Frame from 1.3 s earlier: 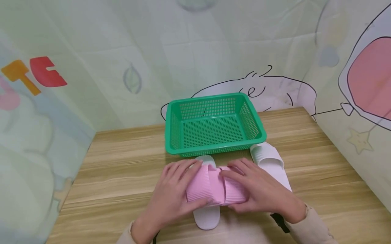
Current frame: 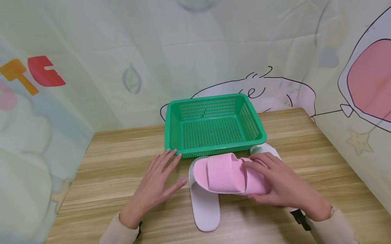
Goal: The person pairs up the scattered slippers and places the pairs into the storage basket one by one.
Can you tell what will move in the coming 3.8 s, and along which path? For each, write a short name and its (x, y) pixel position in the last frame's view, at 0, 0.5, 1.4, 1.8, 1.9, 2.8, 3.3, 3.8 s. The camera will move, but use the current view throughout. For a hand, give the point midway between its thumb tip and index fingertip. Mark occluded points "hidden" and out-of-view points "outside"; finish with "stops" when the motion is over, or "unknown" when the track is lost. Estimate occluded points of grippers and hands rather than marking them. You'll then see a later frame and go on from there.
nested pair of pink slippers: (236, 176) (235, 165) (226, 140) (219, 132) (218, 130) (212, 115) (209, 108) hidden
right hand: (238, 179) (237, 169) (230, 146) (223, 138) (222, 136) (215, 120) (212, 113) unknown

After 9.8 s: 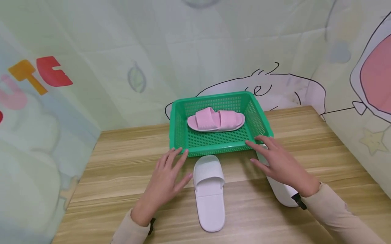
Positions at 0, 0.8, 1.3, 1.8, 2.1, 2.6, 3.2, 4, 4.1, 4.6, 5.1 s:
left hand: (183, 162) (194, 174) (198, 176) (200, 176) (199, 177) (195, 183) stops

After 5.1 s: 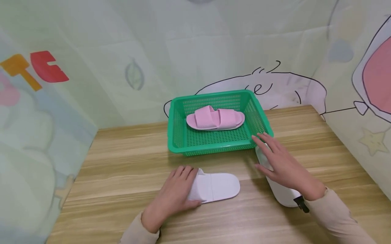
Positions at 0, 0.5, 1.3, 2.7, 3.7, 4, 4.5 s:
white slipper: (276, 181) (276, 181) (276, 181) (274, 176) (269, 176) (268, 177) (265, 178)
right hand: (245, 150) (256, 145) (264, 146) (257, 156) (256, 158) stops

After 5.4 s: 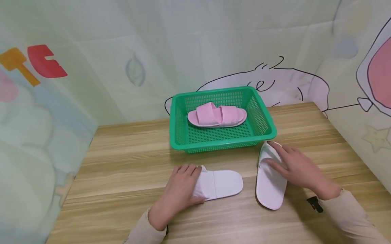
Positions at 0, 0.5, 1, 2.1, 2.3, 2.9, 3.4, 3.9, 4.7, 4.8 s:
right hand: (259, 153) (267, 162) (269, 162) (267, 163) (267, 163) (264, 168) (262, 170) (262, 170) (267, 175) (267, 175)

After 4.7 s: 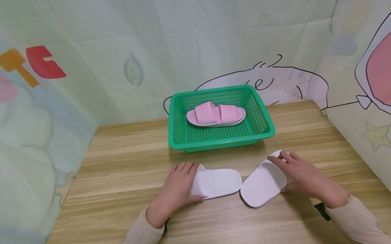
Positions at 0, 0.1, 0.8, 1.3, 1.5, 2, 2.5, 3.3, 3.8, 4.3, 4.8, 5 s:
white slipper: (268, 178) (268, 178) (270, 180) (270, 178) (270, 177) (269, 174) (269, 174) (265, 171) (263, 169) (261, 170) (258, 172) (258, 172)
left hand: (193, 180) (193, 180) (194, 180) (193, 181) (194, 180) (196, 182) (199, 182) (201, 181) (200, 179) (201, 179) (204, 180) (205, 180)
right hand: (266, 173) (266, 174) (267, 175) (268, 173) (267, 172) (266, 171) (267, 170) (265, 168) (263, 166) (263, 167) (260, 168) (259, 168)

